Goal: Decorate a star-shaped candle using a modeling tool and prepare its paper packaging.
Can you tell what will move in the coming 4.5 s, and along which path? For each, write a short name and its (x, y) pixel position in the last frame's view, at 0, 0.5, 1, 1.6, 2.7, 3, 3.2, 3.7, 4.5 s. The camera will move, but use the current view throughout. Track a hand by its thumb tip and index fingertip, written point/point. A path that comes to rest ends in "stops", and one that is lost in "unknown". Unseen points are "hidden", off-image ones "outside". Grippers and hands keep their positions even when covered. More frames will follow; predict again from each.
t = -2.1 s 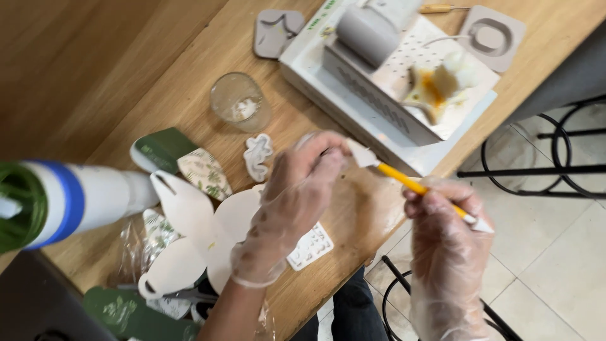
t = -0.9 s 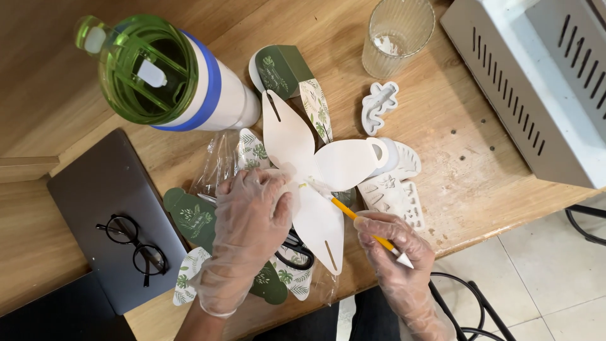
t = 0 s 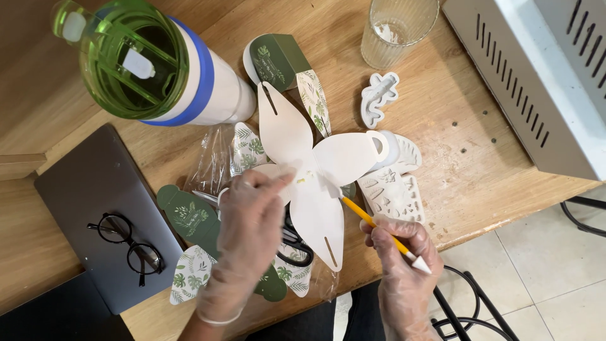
yellow modeling tool with white tips: (377, 226) (347, 227) (364, 219) (375, 214) outside outside outside outside outside
left hand: (279, 197)/(294, 176) (265, 197)/(279, 176) (261, 194)/(269, 171) (285, 201)/(288, 168) outside outside (603, 122)/outside (604, 121)/outside (595, 123)/(600, 83)
right hand: (374, 235)/(377, 232) (340, 241)/(353, 239) (362, 234)/(364, 223) (371, 229)/(368, 220) outside outside outside outside outside

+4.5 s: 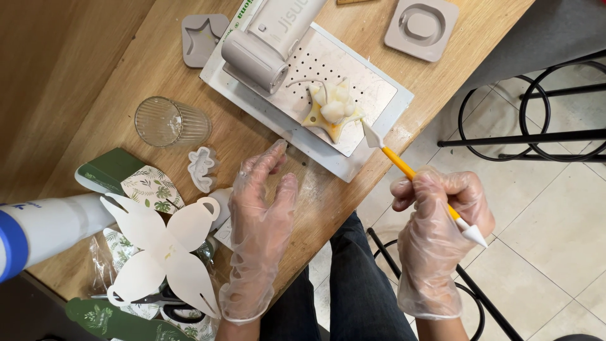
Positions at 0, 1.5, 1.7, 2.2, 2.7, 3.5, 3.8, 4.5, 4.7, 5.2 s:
yellow modeling tool with white tips: (423, 184) (418, 183) (435, 200) outside outside outside (144, 316) (148, 313) (140, 312) (148, 307)
white four-petal paper packaging: (166, 251) (166, 251) (166, 251) (166, 251) (166, 251) (166, 251) (166, 251) (156, 252) (143, 259) (138, 266)
left hand: (291, 182)/(285, 149) (286, 187)/(280, 153) (274, 197)/(268, 161) outside/(164, 310) outside (126, 302)/(128, 287) (116, 306)/(116, 285) (124, 287)/(140, 269) (117, 301)/(135, 277) (108, 310)/(124, 283)
right hand: (420, 172)/(429, 190) (420, 169)/(429, 186) (444, 188)/(459, 208) (248, 336)/(274, 340) outside (141, 330)/(145, 336) (163, 292)/(166, 299) (163, 290)/(164, 293) (156, 290)/(155, 295) (165, 285)/(163, 292)

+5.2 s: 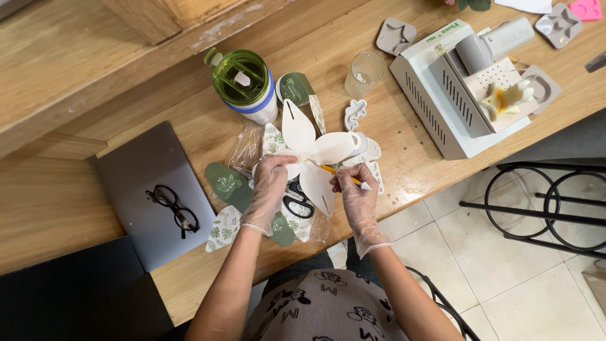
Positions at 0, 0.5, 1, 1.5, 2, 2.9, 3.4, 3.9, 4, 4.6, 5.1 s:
yellow modeling tool with white tips: (341, 174) (342, 158) (355, 168) (370, 172) (404, 167) (369, 159) stops
white figure candle on star base: (504, 99) (504, 99) (504, 99) (504, 99) (504, 99) (504, 99) (504, 99) (504, 99) (499, 115) (504, 113) (482, 125)
white four-petal paper packaging: (309, 156) (308, 156) (310, 154) (307, 154) (299, 170) stops
left hand: (280, 174)/(298, 162) (284, 168)/(295, 157) (287, 168)/(298, 158) (282, 173)/(293, 160) (286, 189)/(294, 172) (476, 175)/(470, 157) (502, 144)/(480, 127) (503, 132)/(491, 123) (508, 131)/(498, 121) (497, 124)/(496, 116) (480, 141)/(470, 129)
right hand: (338, 172)/(337, 175) (341, 154)/(346, 156) (353, 167)/(356, 164) (382, 168)/(381, 172) (394, 175)/(398, 166) (576, 152)/(577, 129) (544, 117)/(537, 86) (538, 119)/(532, 92) (540, 119)/(535, 91) (553, 124)/(547, 96) (552, 109)/(548, 87)

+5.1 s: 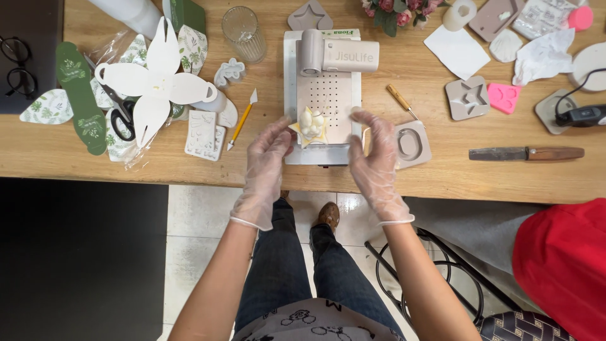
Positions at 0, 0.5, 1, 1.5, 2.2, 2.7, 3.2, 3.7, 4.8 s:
yellow modeling tool with white tips: (242, 120) (242, 120) (242, 120) (242, 120) (242, 120) (248, 106) (253, 143) (440, 171) (385, 77)
left hand: (287, 134)/(289, 119) (261, 146)/(264, 132) (105, 149)/(106, 139) (53, 94)/(57, 82) (77, 98)/(84, 100) (102, 99)/(108, 105) (137, 131)/(143, 132) (261, 158)/(256, 142) (309, 162)/(293, 138)
right hand: (357, 138)/(352, 109) (385, 137)/(394, 112) (268, 187)/(267, 169) (182, 159)/(176, 134) (200, 162)/(194, 138) (225, 109)/(236, 107) (230, 148)/(243, 139) (422, 167)/(416, 155) (362, 72)/(367, 81)

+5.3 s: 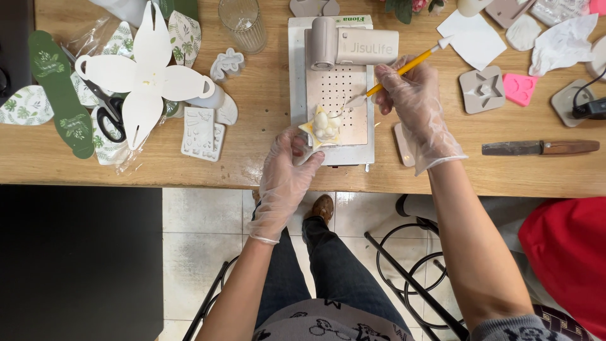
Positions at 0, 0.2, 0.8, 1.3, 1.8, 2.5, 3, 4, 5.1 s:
yellow modeling tool with white tips: (398, 73) (405, 73) (403, 81) (425, 110) (213, 114) (185, 92) (188, 97) (187, 85) (193, 77)
white figure candle on star base: (322, 128) (323, 127) (321, 129) (332, 113) stops
white four-petal paper packaging: (146, 77) (146, 77) (146, 77) (146, 77) (146, 77) (146, 77) (146, 77) (146, 77) (157, 49)
left hand: (321, 158)/(305, 130) (321, 158)/(306, 131) (321, 155)/(304, 132) (300, 164)/(281, 140) (141, 142)/(142, 139) (149, 63)/(151, 60) (150, 52)/(153, 51) (149, 59)/(158, 58) (142, 63)/(155, 61)
right hand: (379, 67)/(381, 74) (388, 64)/(396, 73) (384, 74)/(392, 80) (422, 91)/(432, 108) (221, 87)/(229, 109) (196, 79)/(188, 88) (197, 87)/(192, 89) (184, 74)/(189, 81) (191, 65)/(196, 73)

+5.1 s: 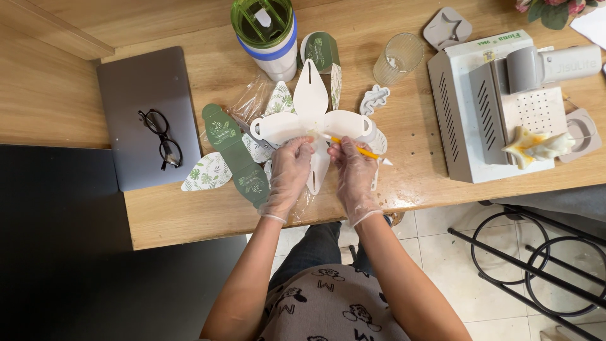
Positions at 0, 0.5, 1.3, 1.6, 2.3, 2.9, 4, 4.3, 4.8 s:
yellow modeling tool with white tips: (354, 148) (357, 145) (355, 148) (407, 183) outside (576, 165) outside outside outside
white figure candle on star base: (532, 147) (532, 147) (532, 147) (532, 147) (532, 147) (527, 165) outside outside outside
white four-petal paper packaging: (312, 130) (313, 129) (312, 133) (305, 153) stops
left hand: (307, 147)/(314, 141) (304, 145)/(320, 135) (294, 137)/(303, 123) (298, 145)/(296, 129) (450, 185)/(446, 170) (481, 171)/(462, 156) (564, 198)/(582, 187) outside outside
right hand: (346, 136)/(350, 142) (345, 133)/(352, 139) (342, 142)/(347, 144) (387, 174)/(385, 174) outside (534, 189)/(572, 148) outside outside outside

